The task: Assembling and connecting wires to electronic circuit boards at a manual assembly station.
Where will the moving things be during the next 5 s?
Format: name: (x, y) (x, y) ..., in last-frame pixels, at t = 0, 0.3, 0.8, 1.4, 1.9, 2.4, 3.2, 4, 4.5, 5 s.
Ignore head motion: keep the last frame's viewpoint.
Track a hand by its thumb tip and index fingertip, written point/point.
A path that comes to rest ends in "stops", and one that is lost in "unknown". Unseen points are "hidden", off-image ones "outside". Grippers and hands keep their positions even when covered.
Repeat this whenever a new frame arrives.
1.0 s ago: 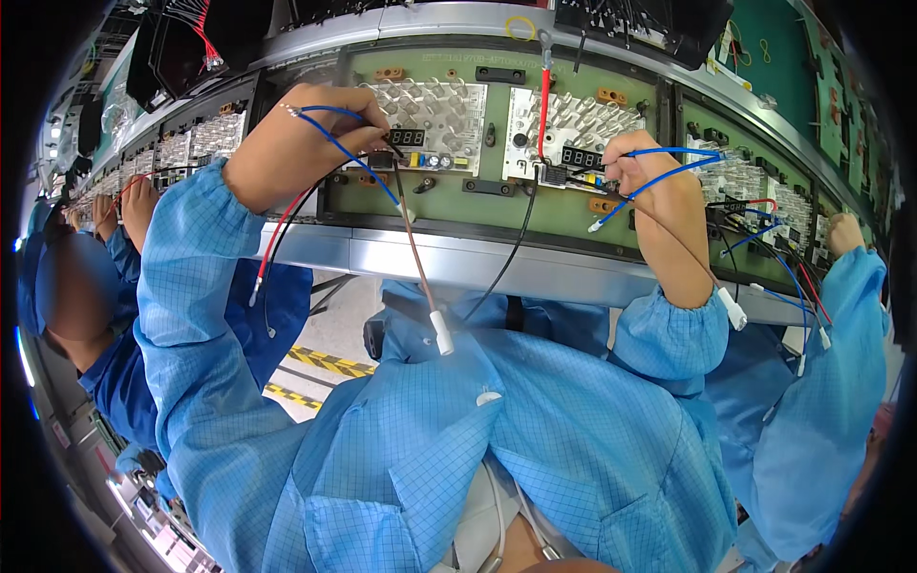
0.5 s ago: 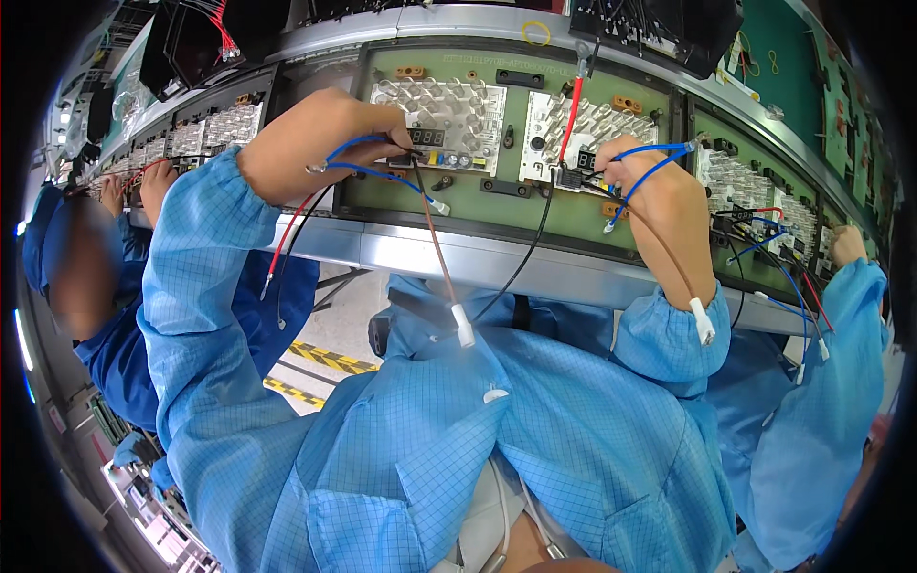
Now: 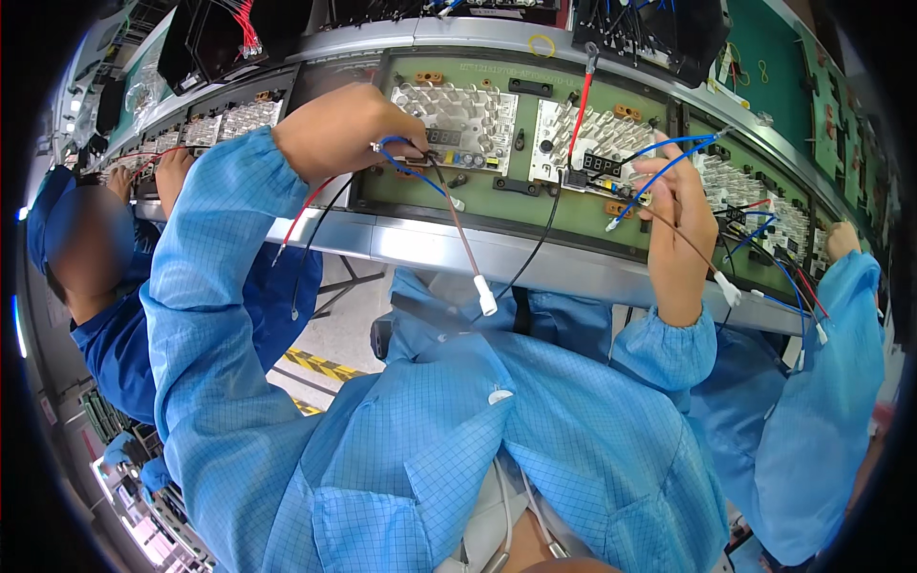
short blue wire with white terminal: (390, 155) (412, 157) (414, 170) (393, 162) (387, 157) (353, 172) stops
short blue wire with white terminal: (678, 158) (662, 149) (679, 185) (665, 163) (622, 144) (601, 133) stops
long blue wire with black sleeve: hidden hidden hidden hidden hidden hidden hidden hidden (261, 45) (348, 2)
left hand: (399, 154)/(415, 146) (413, 150)/(419, 140) (422, 160)/(425, 150) (414, 158)/(418, 148) (398, 135)/(422, 123) (212, 223)/(250, 236) (273, 325)/(286, 282) (204, 157)/(225, 86) (321, 89)/(352, 76) (291, 49)/(322, 54)
right hand: (660, 180)/(655, 143) (642, 188)/(631, 141) (662, 207)/(665, 163) (646, 165)/(633, 143) (626, 161)/(612, 149) (748, 315)/(755, 291) (602, 14)/(624, 30) outside (271, 74)/(328, 58) (318, 40)/(362, 55)

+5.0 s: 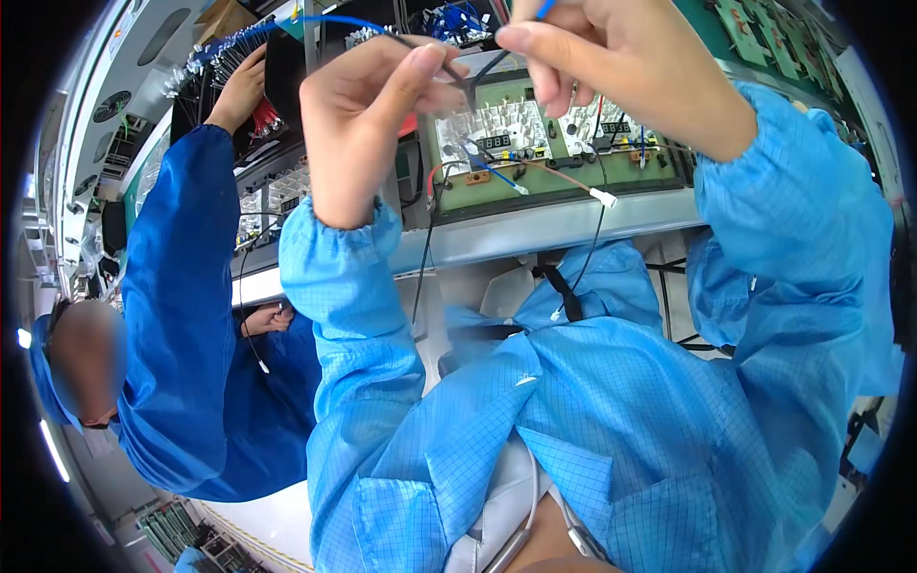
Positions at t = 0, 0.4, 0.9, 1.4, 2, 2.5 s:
long blue wire with black sleeve: (384, 32) (342, 38) (465, 112) (485, 142) (486, 144) (503, 173)
long blue wire with black sleeve: (543, 13) (795, 94) (845, 197) (849, 198) (859, 198) (774, 144)
left hand: (430, 52)/(445, 64) (399, 61)/(403, 62) (486, 148)/(481, 140) (494, 164)/(490, 150) (499, 158)/(497, 145) (487, 165)/(494, 153)
right hand: (517, 36)/(546, 55) (754, 91)/(743, 102) (830, 183)/(813, 182) (836, 184)/(818, 191) (852, 187)/(834, 187) (730, 128)/(724, 126)

